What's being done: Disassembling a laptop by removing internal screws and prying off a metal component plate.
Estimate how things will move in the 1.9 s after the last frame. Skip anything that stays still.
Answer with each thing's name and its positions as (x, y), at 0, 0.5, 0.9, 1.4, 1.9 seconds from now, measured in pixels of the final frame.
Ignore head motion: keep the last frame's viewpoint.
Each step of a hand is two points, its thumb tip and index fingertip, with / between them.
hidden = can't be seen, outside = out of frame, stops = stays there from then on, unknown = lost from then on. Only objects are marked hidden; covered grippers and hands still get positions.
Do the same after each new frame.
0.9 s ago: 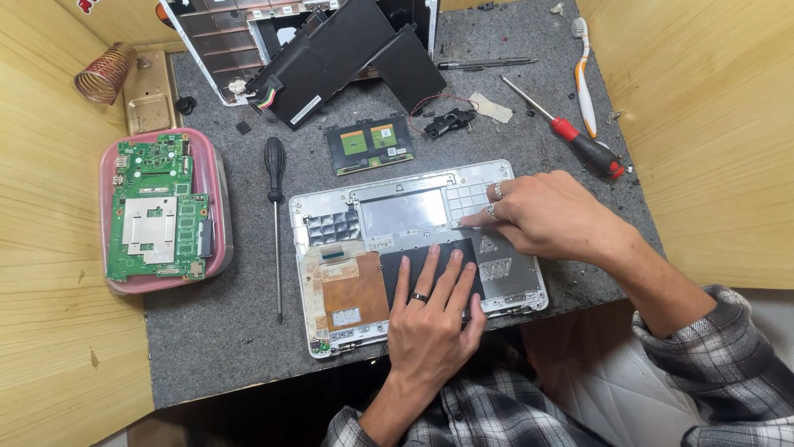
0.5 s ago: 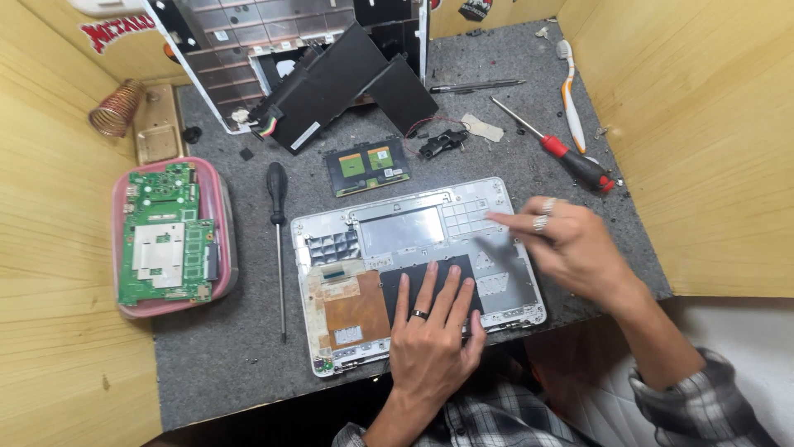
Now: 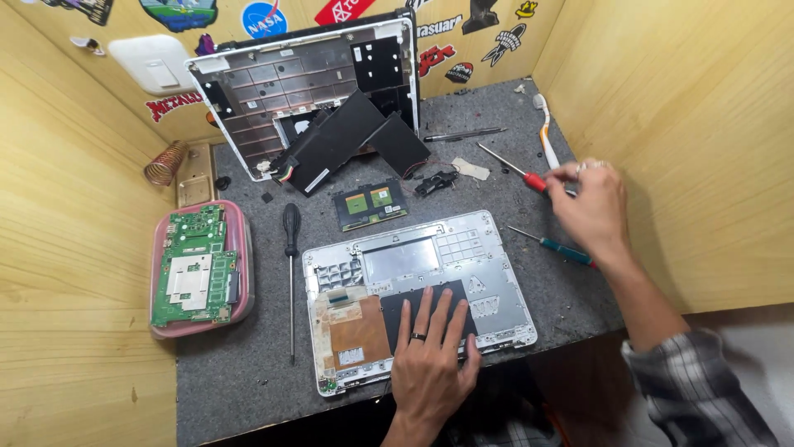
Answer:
orange and white toothbrush: (546, 142) (541, 123) (472, 276) (482, 278) (464, 284)
right hand: (552, 179)/(549, 177) (568, 162)/(552, 131) (528, 292)/(486, 274) (546, 308)/(501, 282) (510, 337)/(483, 293)

